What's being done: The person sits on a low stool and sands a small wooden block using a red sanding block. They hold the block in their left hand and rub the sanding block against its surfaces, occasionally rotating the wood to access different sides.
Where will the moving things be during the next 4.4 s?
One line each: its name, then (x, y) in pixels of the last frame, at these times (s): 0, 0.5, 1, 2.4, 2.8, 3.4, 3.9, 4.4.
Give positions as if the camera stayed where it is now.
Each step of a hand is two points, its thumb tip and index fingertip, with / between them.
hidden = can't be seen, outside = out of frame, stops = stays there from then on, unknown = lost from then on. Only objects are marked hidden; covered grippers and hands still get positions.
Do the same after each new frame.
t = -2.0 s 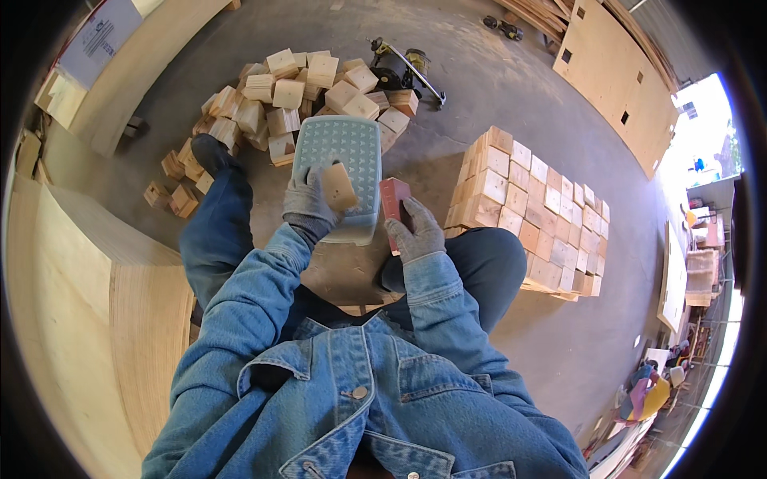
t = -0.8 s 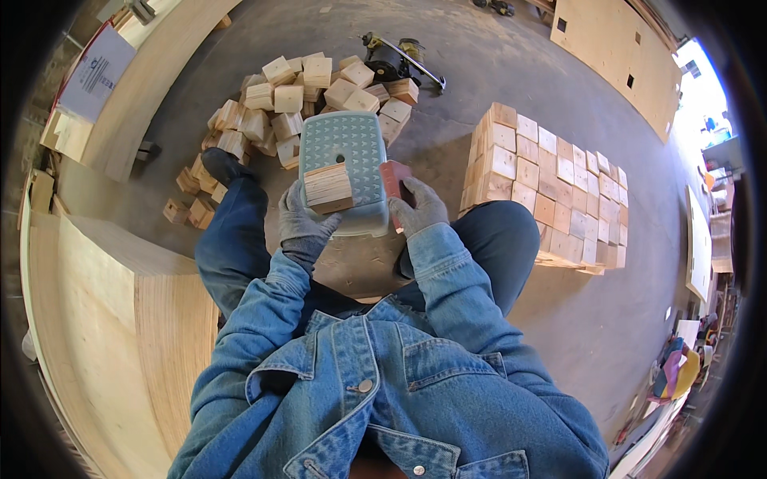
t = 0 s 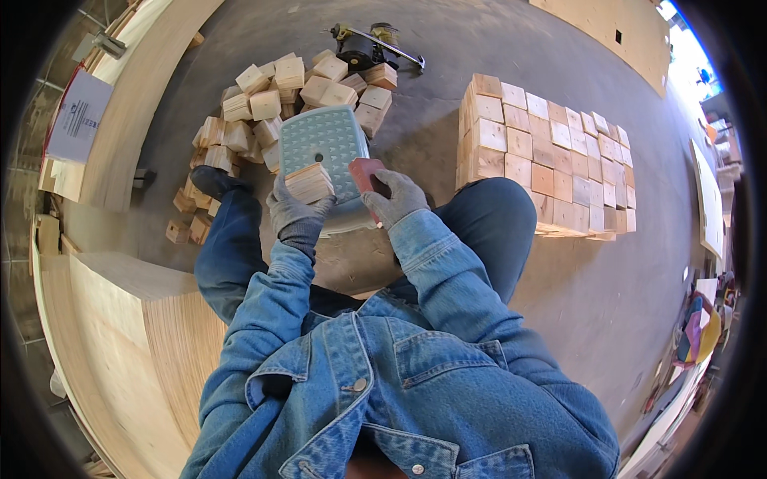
small layered wooden block: (309, 186) (308, 185) (312, 191) (327, 184) (340, 183) stops
red sanding block: (368, 183) (367, 182) (368, 180) (355, 187) (334, 135) (357, 193) (332, 141) (348, 186)
left hand: (331, 198)/(279, 173) (335, 201)/(277, 179) (291, 195)/(292, 187) (349, 205)/(319, 170) (360, 204)/(330, 170) stops
right hand: (365, 198)/(378, 173) (364, 196)/(378, 173) (365, 193)/(378, 170) (362, 223)/(353, 198) (338, 160)/(333, 136) (363, 227)/(353, 201) (333, 168)/(332, 144) (352, 218)/(344, 190)

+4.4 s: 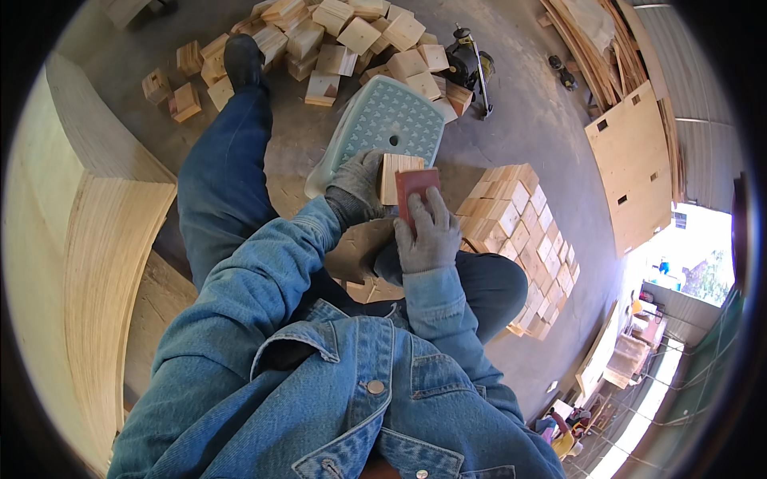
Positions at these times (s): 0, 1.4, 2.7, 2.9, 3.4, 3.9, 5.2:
red sanding block: (418, 196) (421, 132) (405, 222) (404, 187) (430, 165) (429, 174) (429, 126)
right hand: (400, 225)/(412, 197) (404, 155)/(418, 131) (391, 253)/(401, 224) (391, 217)/(399, 187) (409, 190)/(422, 163) (412, 198)/(423, 170) (415, 149)/(425, 125)

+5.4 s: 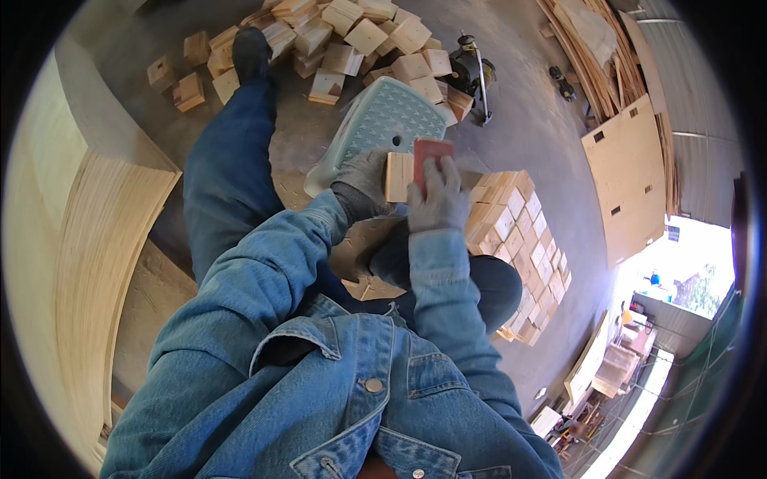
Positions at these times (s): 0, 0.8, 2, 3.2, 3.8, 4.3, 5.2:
red sanding block: (433, 165) (435, 130) (438, 150) (432, 199) (439, 171) (426, 175) (435, 133)
right hand: (413, 188)/(427, 162) (422, 152)/(433, 127) (419, 176)/(432, 151) (430, 203)/(442, 184) (423, 192)/(438, 166) (407, 201)/(422, 172) (417, 157)/(429, 132)

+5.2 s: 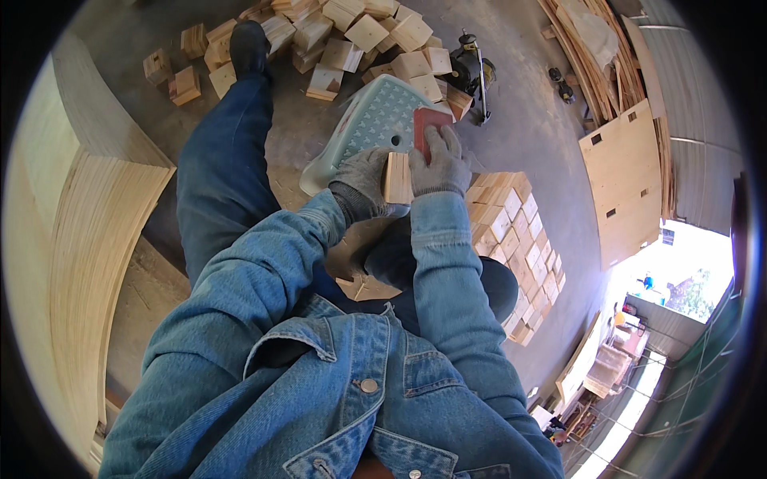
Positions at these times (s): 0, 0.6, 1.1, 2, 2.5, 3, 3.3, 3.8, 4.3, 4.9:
small layered wooden block: (399, 178) (400, 173) (409, 183) (407, 183) (407, 185) (396, 163) (382, 164) (391, 173) (391, 173) (382, 173)
red sanding block: (433, 132) (417, 195) (441, 143) (431, 146) (438, 154) (460, 151) (414, 171) (435, 162) (425, 205) (415, 207)
left hand: (401, 202)/(394, 152) (401, 203)/(394, 155) (404, 205)/(394, 158) (402, 204)/(388, 153) (404, 206)/(390, 151) (396, 193)/(379, 141) (383, 196)/(374, 141) (378, 199)/(374, 142) (374, 198)/(386, 143) (372, 203)/(367, 140)
right hand: (414, 155)/(427, 130) (400, 224)/(412, 195) (440, 150)/(443, 132) (434, 150)/(434, 136) (440, 156)/(440, 146) (451, 170)/(461, 147) (412, 206)/(420, 175) (425, 186)/(442, 163) (411, 226)/(432, 206) (401, 228)/(419, 208)

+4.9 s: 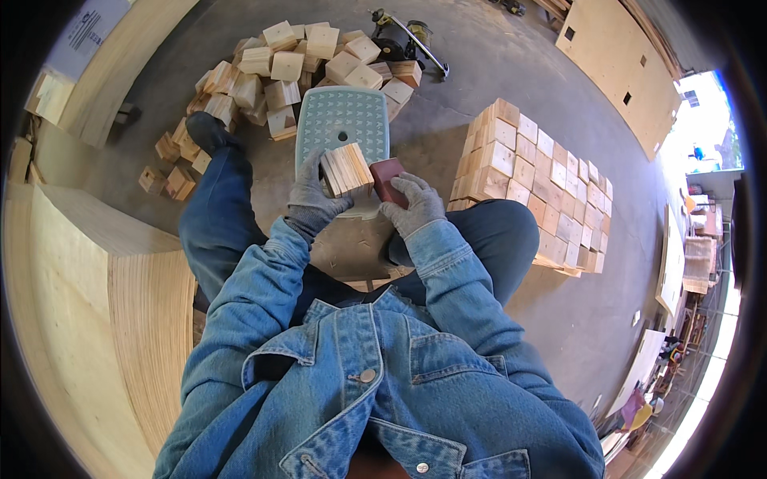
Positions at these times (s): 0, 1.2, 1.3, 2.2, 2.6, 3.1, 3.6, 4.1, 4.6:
red sanding block: (389, 183) (393, 168) (392, 169) (391, 170) (389, 173) (385, 174) (385, 174) (389, 173) (393, 172)
left hand: (351, 199)/(319, 150) (346, 179)/(340, 175) (345, 178)/(338, 175) (332, 168)/(325, 163) (343, 178)/(337, 174) (344, 173)/(334, 171) (334, 161)/(325, 161) (326, 209)/(322, 204) (317, 213)/(318, 196)
right hand: (386, 208)/(394, 183) (388, 195)/(401, 169) (388, 195)/(400, 169) (385, 194)/(396, 167) (383, 196)/(395, 168) (382, 196)/(393, 169) (383, 196)/(393, 169) (384, 195)/(396, 168) (387, 193)/(403, 167)

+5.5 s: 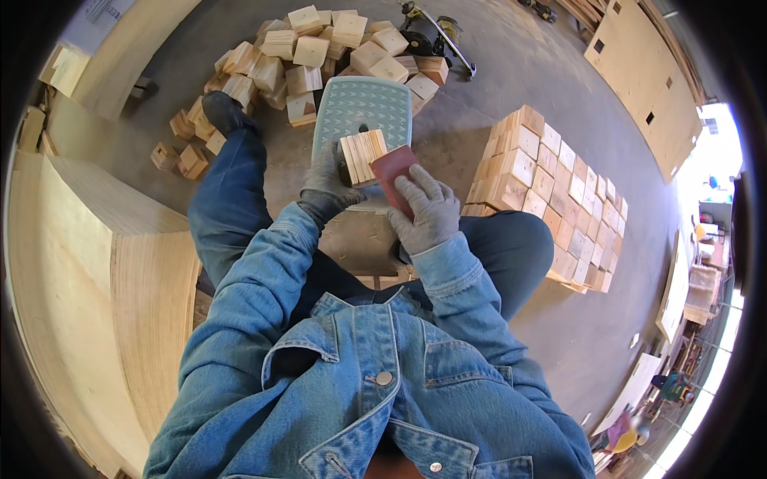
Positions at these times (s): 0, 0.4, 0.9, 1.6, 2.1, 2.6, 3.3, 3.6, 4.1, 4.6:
red sanding block: (397, 177) (379, 152) (385, 182) (381, 123) (401, 161) (396, 152) (384, 111) (406, 183) (388, 114) (397, 162)
right hand: (395, 215)/(401, 182) (378, 186)/(377, 158) (381, 214)/(381, 185) (379, 154)/(380, 126) (393, 192)/(395, 164) (388, 182)/(390, 155) (375, 132)/(376, 110) (394, 214)/(401, 183) (381, 145)/(384, 120) (390, 193)/(393, 166)

